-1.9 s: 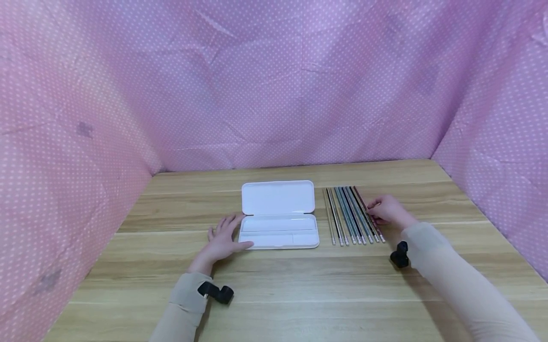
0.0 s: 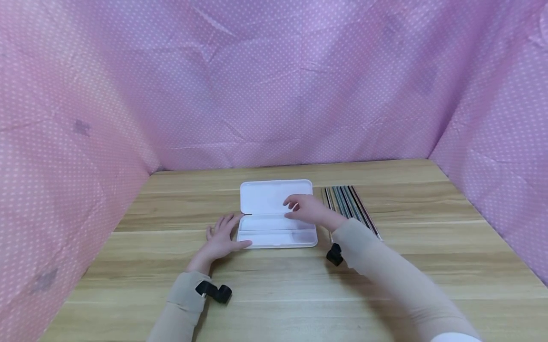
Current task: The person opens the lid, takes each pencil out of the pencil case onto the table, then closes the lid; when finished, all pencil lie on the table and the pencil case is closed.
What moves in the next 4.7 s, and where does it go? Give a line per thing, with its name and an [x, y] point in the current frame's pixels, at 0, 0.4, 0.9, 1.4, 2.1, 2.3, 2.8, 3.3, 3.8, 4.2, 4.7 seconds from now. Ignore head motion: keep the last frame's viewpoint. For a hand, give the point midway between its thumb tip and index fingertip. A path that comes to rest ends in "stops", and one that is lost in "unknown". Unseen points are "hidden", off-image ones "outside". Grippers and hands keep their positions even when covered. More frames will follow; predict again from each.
dark blue pencil: hidden hidden hidden hidden [274, 228] [274, 225] [271, 220] [290, 219] [328, 217] [352, 206] [377, 199]
right hand: [283, 212] [272, 221] [272, 229] [274, 233] [275, 233] [272, 230] [269, 226] [288, 225] [325, 220] [350, 208] [373, 199]

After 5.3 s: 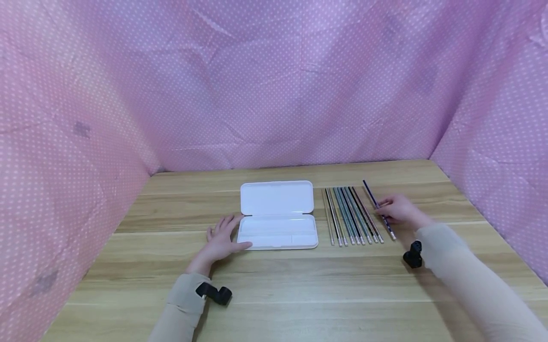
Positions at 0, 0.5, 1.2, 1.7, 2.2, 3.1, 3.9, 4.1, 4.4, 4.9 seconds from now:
right hand: [376, 211] [375, 214] [374, 214] [372, 213] [372, 209] [311, 189] [279, 190] [278, 191] [277, 193] [277, 213]

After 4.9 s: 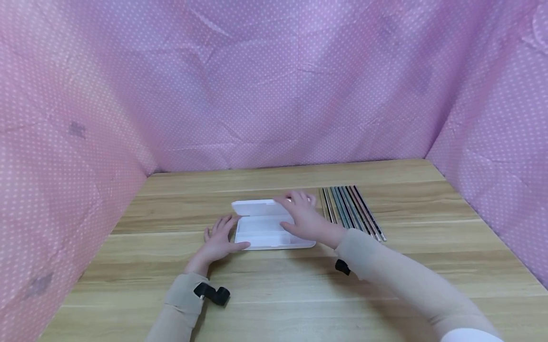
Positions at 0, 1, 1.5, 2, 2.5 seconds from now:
left hand: [242, 231] [234, 231] [233, 227] [258, 251] unknown
right hand: [274, 212] [274, 230] [279, 246] [279, 255] unknown

